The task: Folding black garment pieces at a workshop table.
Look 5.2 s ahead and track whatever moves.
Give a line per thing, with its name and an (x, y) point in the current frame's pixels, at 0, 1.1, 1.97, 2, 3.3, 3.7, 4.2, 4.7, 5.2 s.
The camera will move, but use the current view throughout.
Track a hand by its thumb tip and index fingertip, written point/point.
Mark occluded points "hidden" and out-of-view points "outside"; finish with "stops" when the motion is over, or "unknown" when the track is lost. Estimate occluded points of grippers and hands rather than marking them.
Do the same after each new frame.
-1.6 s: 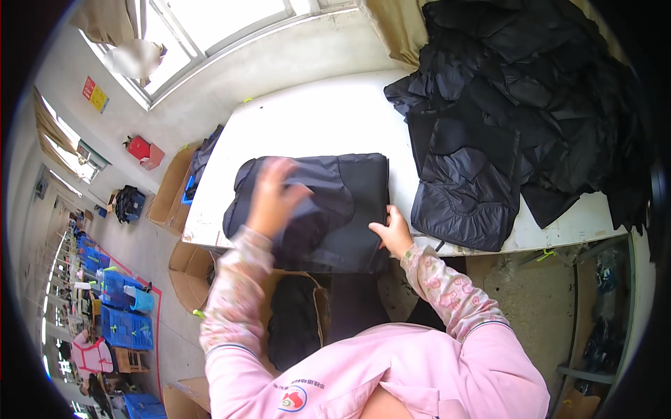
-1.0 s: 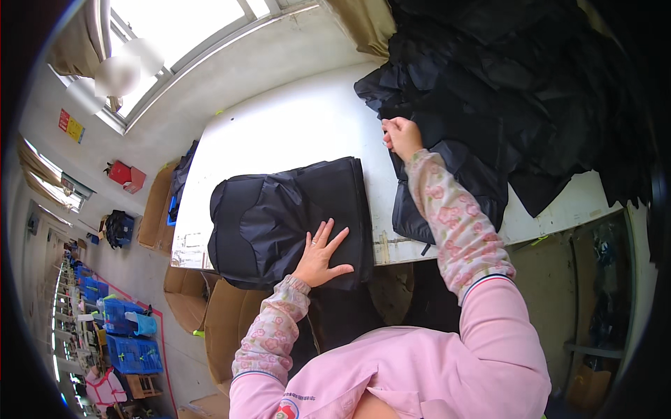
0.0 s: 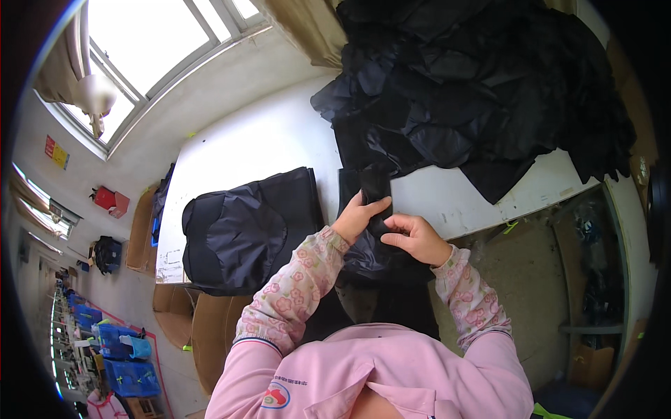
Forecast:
black garment piece: (375, 230) (385, 256) (377, 267) (376, 267) (346, 184) (361, 225) (267, 192) (251, 233) (253, 231)
left hand: (386, 198)/(386, 190) (349, 271)/(366, 236) (342, 215)/(356, 214) (345, 220)/(356, 219) (382, 221)/(401, 211) (255, 212)/(276, 211) (160, 196)/(163, 192) (308, 268)/(297, 234) (311, 268)/(298, 235)
right hand: (387, 238)/(387, 231) (424, 184)/(424, 162) (392, 229)/(390, 216) (392, 229)/(391, 215) (410, 144)/(408, 138) (454, 171)/(451, 169) (347, 175)/(344, 138) (304, 224)/(316, 219) (370, 143)/(376, 129)

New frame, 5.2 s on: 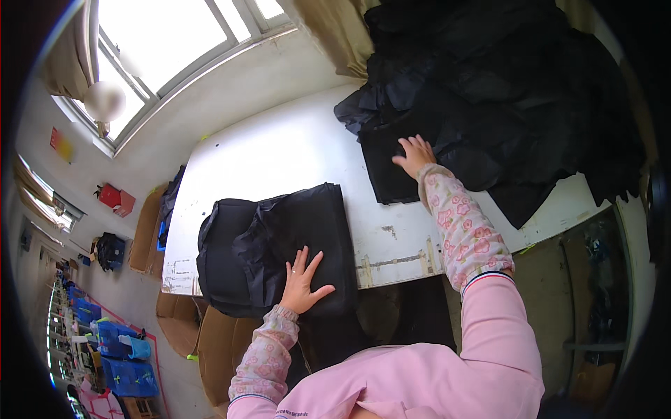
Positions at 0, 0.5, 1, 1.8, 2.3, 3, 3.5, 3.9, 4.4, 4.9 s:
black garment piece: hidden hidden hidden (442, 174) (424, 203) (396, 204) (434, 225) (418, 187) (443, 260) (424, 257)
left hand: (335, 290)/(322, 255) (329, 287)/(317, 253) (327, 293)/(313, 260) (329, 291)/(315, 258) (332, 275)/(322, 247) (396, 184)/(402, 173) (452, 252)/(453, 185) (412, 161)/(405, 135) (412, 316)/(422, 289) (402, 215)/(412, 193)
right hand: (398, 160)/(403, 145) (425, 215)/(431, 181) (444, 174)/(439, 139) (448, 193)/(440, 184) (455, 218)/(447, 179) (408, 269)/(403, 258) (408, 273)/(396, 265) (443, 207)/(442, 179) (465, 147)/(459, 143) (429, 236)/(434, 203)

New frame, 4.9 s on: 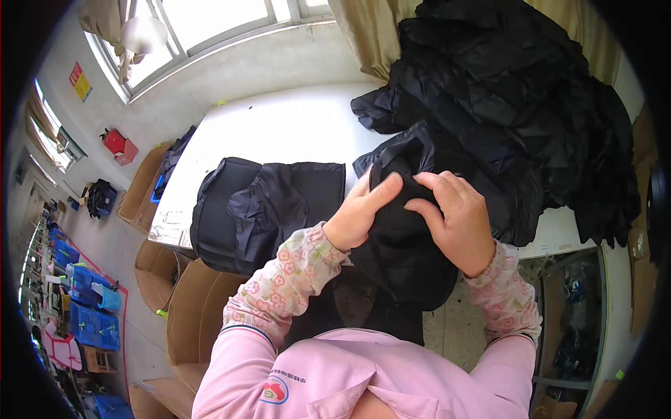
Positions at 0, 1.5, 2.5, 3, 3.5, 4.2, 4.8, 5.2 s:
black garment piece: (409, 225) (361, 207) (331, 190) (242, 202) (258, 209) (266, 212) stops
black garment piece: (391, 260) (391, 260) (391, 260) (391, 260) (391, 260) (391, 260) (392, 244) (400, 232)
left hand: (396, 184)/(408, 171) (323, 170)/(347, 172) (228, 168)/(245, 167) (177, 179)/(171, 168) (308, 267)/(312, 234) (314, 268)/(319, 235) (319, 257)/(321, 228) (379, 266)/(405, 242)
right hand: (416, 206)/(424, 177) (410, 172)/(415, 171) (461, 144)/(454, 138) (331, 210)/(339, 185) (319, 183)/(329, 187) (338, 143)/(340, 139) (415, 250)/(417, 236) (420, 221)/(423, 214)

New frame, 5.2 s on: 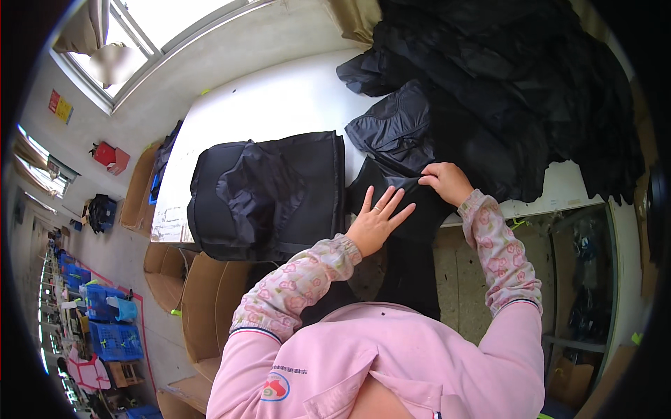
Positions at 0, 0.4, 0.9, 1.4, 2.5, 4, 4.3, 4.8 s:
black garment piece: (404, 194) (418, 133) (446, 97) (438, 130) (410, 182) (416, 113) (351, 124) (383, 177)
left hand: (386, 233)/(411, 205) (381, 120)/(387, 113) (373, 57)/(386, 16) (425, 185)/(383, 75) (381, 131)/(374, 116) (398, 241)/(408, 218) (335, 165)/(356, 141) (280, 179)/(301, 166)
right hand: (424, 182)/(426, 175) (497, 168)/(498, 157) (434, 82)/(432, 59) (430, 78)/(422, 67) (395, 152)/(402, 129) (509, 10)/(486, 11) (410, 112)/(403, 124) (465, 102)/(464, 114)

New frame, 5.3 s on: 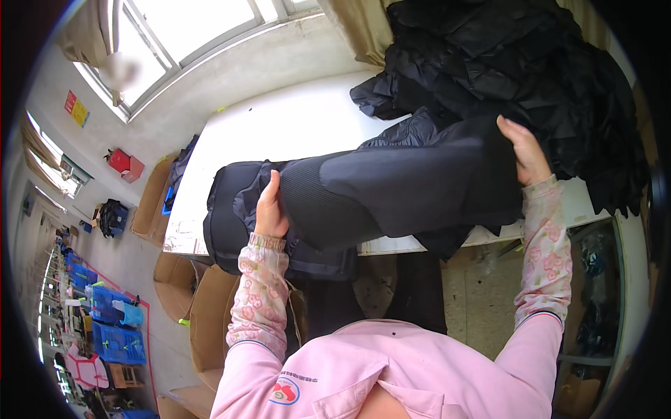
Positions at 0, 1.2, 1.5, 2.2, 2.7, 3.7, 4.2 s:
stack of black garment pieces: (246, 215) (246, 215) (246, 215) (246, 215) (246, 215) (224, 262) (153, 347)
black garment piece: (398, 189) (258, 203) (277, 206) (276, 215) (276, 215) (263, 223) (207, 301)
left hand: (272, 173)/(295, 171) (190, 213)/(183, 204) (300, 222)/(290, 192) unknown
right hand: (501, 117)/(491, 123) (329, 200)/(335, 178) (341, 217)/(352, 199) (341, 139)/(347, 144) (361, 135)/(363, 142) (314, 191)/(310, 175) (246, 286)/(240, 274)

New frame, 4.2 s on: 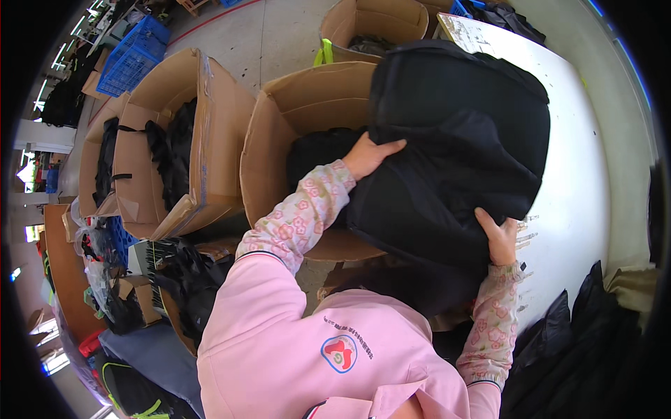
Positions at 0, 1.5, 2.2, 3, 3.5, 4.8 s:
black garment piece: (545, 399) (545, 399) (547, 368) (551, 330) (595, 358) outside
left hand: (403, 144)/(406, 135) (512, 315)/(512, 309) (589, 246)/(587, 249) (566, 244)/(572, 238) (607, 330)/(615, 326) (544, 346)/(546, 327)
right hand: (480, 212)/(489, 194) (473, 367)/(487, 368) (498, 353)/(513, 349) (498, 339)/(506, 329) (531, 326)/(579, 304) (563, 368)/(562, 364)

